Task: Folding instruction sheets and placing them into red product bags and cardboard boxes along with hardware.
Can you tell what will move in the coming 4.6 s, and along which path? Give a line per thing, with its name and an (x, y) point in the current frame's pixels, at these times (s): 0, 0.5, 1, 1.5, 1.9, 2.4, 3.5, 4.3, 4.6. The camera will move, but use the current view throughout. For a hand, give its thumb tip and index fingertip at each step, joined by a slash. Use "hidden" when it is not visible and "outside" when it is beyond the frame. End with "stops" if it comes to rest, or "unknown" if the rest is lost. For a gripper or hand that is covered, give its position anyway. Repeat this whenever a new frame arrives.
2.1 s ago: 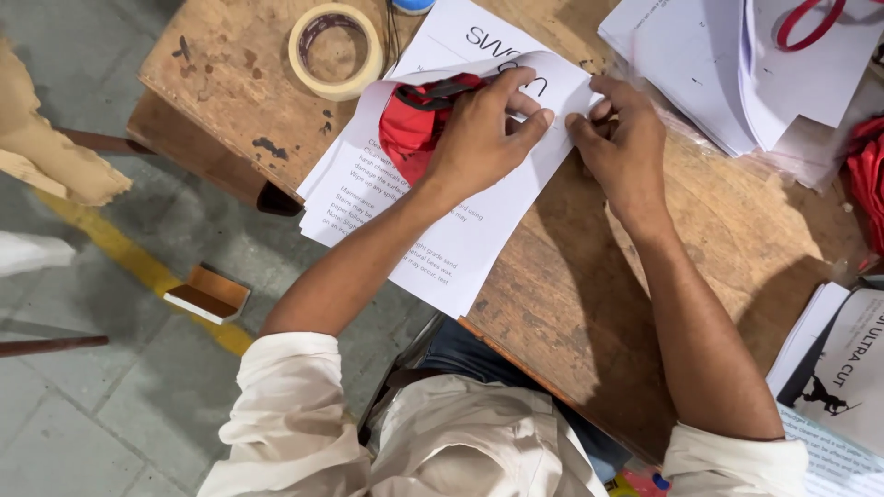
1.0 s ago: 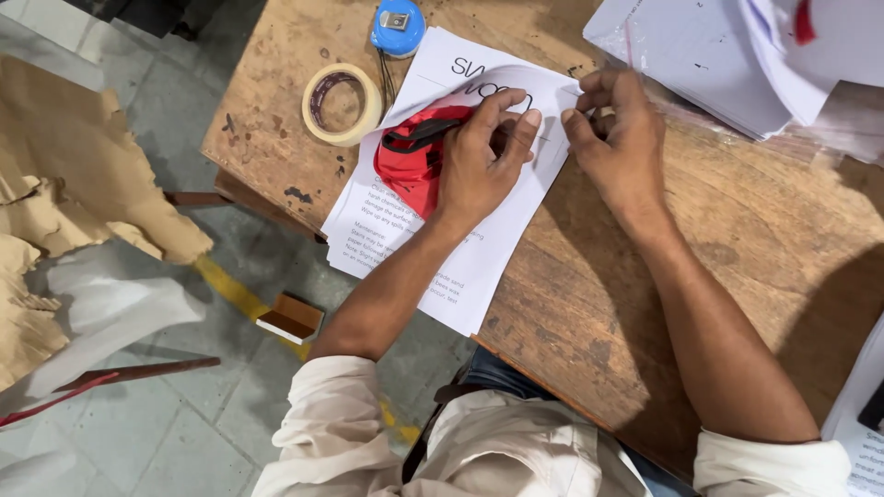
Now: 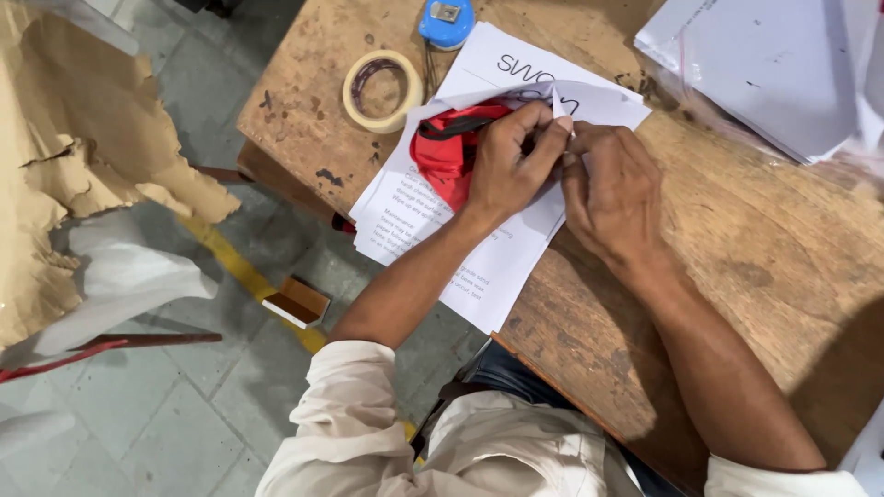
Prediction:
wood care instruction sheet: (477, 235) (481, 227) (496, 216) (525, 204) (566, 211) (683, 286) (681, 337) (657, 321) (669, 297)
left hand: (567, 120)/(555, 143) (578, 140)/(563, 149) (496, 179)/(470, 129) (475, 178)/(459, 143) (474, 181)/(463, 142) (496, 182)/(483, 140) (668, 249)/(666, 185) (823, 265)/(843, 239) (876, 331)/outside
right hand: (579, 154)/(584, 150) (561, 186)/(570, 145) (556, 158)/(564, 143) (605, 160)/(597, 141) (662, 180)/(653, 156) (741, 235)/(764, 182) (676, 267)/(708, 228) (587, 294)/(620, 240) (590, 273)/(629, 224)

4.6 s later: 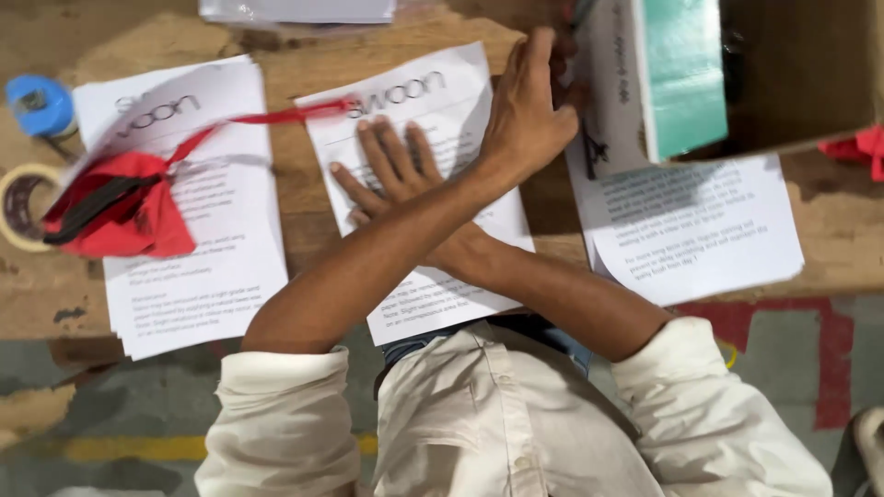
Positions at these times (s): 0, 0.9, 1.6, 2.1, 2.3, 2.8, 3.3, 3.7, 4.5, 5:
wood care instruction sheet: (421, 191) (427, 246) stops
metal care instruction sheet: (691, 214) (691, 214) (681, 203) (689, 228) (713, 248) (694, 281) (688, 283) (685, 312) (627, 261) (611, 207)
white and green Fujistar cardboard box: (718, 76) (667, 126) (666, 105) (671, 104) (678, 107) (684, 100) (574, 82) stops
left hand: (558, 98)/(549, 49) (573, 130)/(565, 48) (632, 159)/(618, 130) (633, 156)/(613, 138) (636, 155)/(621, 136) (628, 235)/(670, 249) (622, 242)/(667, 277) (650, 164)/(681, 187) (537, 75)/(560, 50) outside
right hand: (352, 222)/(337, 164) (583, 313)/(597, 280) (656, 235)/(651, 226) (655, 284)/(669, 280) (686, 326)/(699, 326) (652, 383)/(672, 357) outside/(842, 257) (748, 276)/(769, 240) (618, 194)/(623, 177) (622, 201)/(625, 187)

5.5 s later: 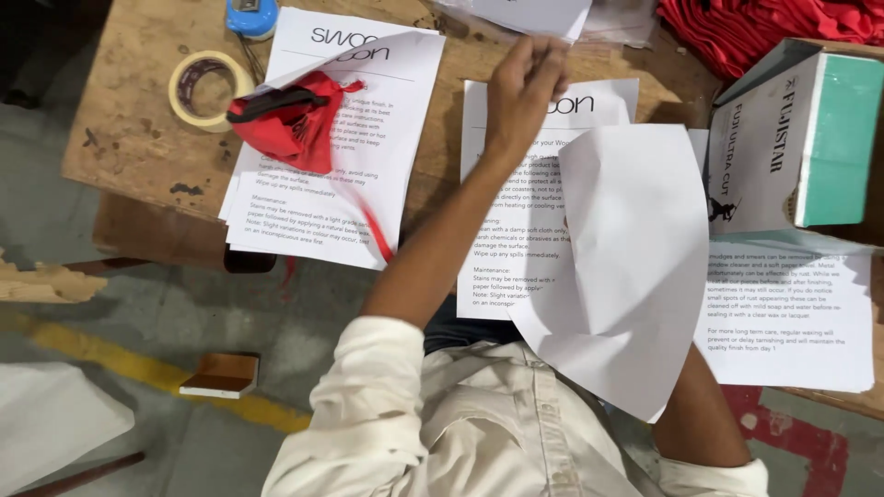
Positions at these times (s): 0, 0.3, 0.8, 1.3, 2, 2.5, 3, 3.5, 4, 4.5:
wood care instruction sheet: (532, 207) (542, 205) (614, 289) (614, 289) hidden hidden hidden hidden hidden hidden
metal care instruction sheet: (622, 262) (613, 206) (545, 219) (543, 204) (549, 190) (551, 199) (552, 201) (545, 196) (542, 187) (539, 189)
left hand: (560, 55)/(572, 47) (508, 95)/(520, 88) (507, 143)/(468, 84) (492, 128)/(484, 118) (493, 122)/(486, 103) (498, 130)/(490, 108) (499, 133)/(486, 102) (494, 127)/(487, 98) (479, 131)/(494, 98) (469, 137)/(494, 104)
right hand: (669, 192)/(676, 180) (641, 185)/(649, 169) (584, 158)/(571, 108) (601, 149)/(612, 130) (609, 184)/(602, 160) (621, 193)/(608, 168) (623, 195)/(608, 170) (616, 187)/(604, 170) (596, 166)/(607, 116) (553, 143)/(592, 106)

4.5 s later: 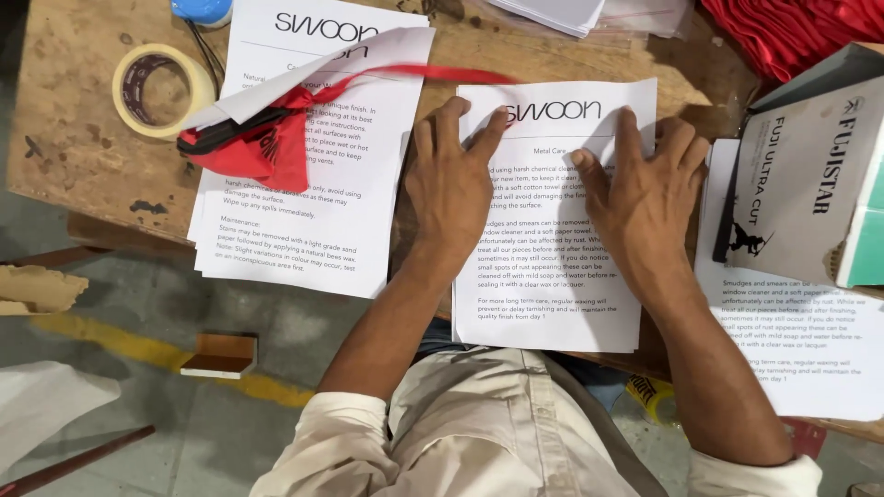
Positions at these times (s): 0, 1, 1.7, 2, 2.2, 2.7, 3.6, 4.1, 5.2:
left hand: (471, 152)/(503, 115) (483, 136)/(483, 100) (495, 166)/(490, 133) (493, 164)/(488, 128) (496, 164)/(490, 130) (494, 159)/(486, 119) (480, 156)/(483, 127) (479, 172)/(482, 125) outside
right hand: (570, 163)/(620, 119) (534, 207)/(601, 128) (538, 210)/(602, 122) (575, 197)/(637, 127) (622, 172)/(623, 125) (645, 162)/(624, 139) (649, 154)/(621, 127) (617, 151)/(617, 113) (486, 214)/(498, 137)

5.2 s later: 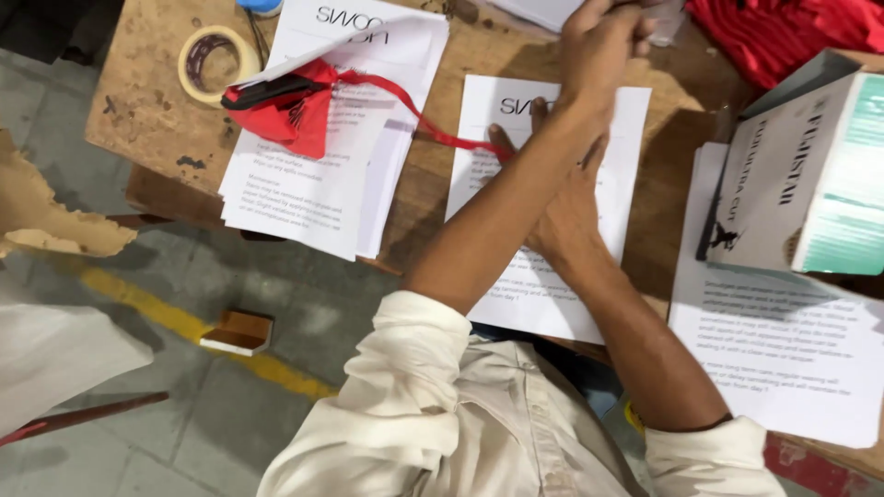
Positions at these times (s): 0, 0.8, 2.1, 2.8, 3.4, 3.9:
left hand: (635, 9)/(652, 1) outside outside outside outside outside
right hand: (478, 195)/(492, 127) (544, 165)/(526, 141) outside outside outside/(560, 17) outside

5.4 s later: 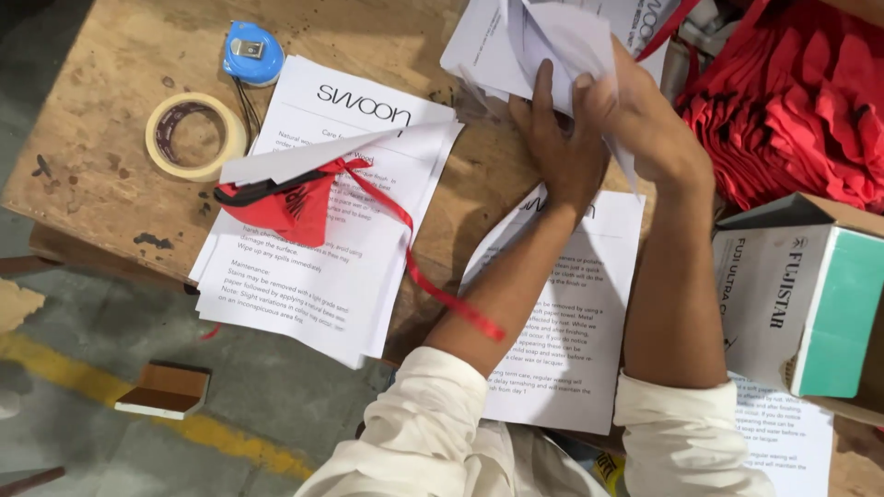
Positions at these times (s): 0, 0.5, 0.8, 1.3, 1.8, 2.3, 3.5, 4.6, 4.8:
media unit assembly diagram sheet: (608, 69) (620, 94) (669, 199) (602, 311) (599, 326) (591, 333) (554, 332) (566, 326) (573, 312)
left hand: (592, 86)/(551, 65) (576, 105)/(565, 80) (567, 100)/(574, 75) (592, 97)/(587, 120) (600, 96)/(586, 123) (610, 107)/(618, 112) (594, 223)/(598, 194) (595, 226)/(620, 180) (596, 229)/(617, 187)
right hand: (610, 59)/(572, 39) (592, 162)/(574, 123) (647, 282)/(604, 216) (605, 434)/(559, 375) (525, 406)/(540, 347) (509, 336)/(546, 256) (541, 281)/(606, 237) (639, 235)/(643, 229) (645, 218)/(648, 212)

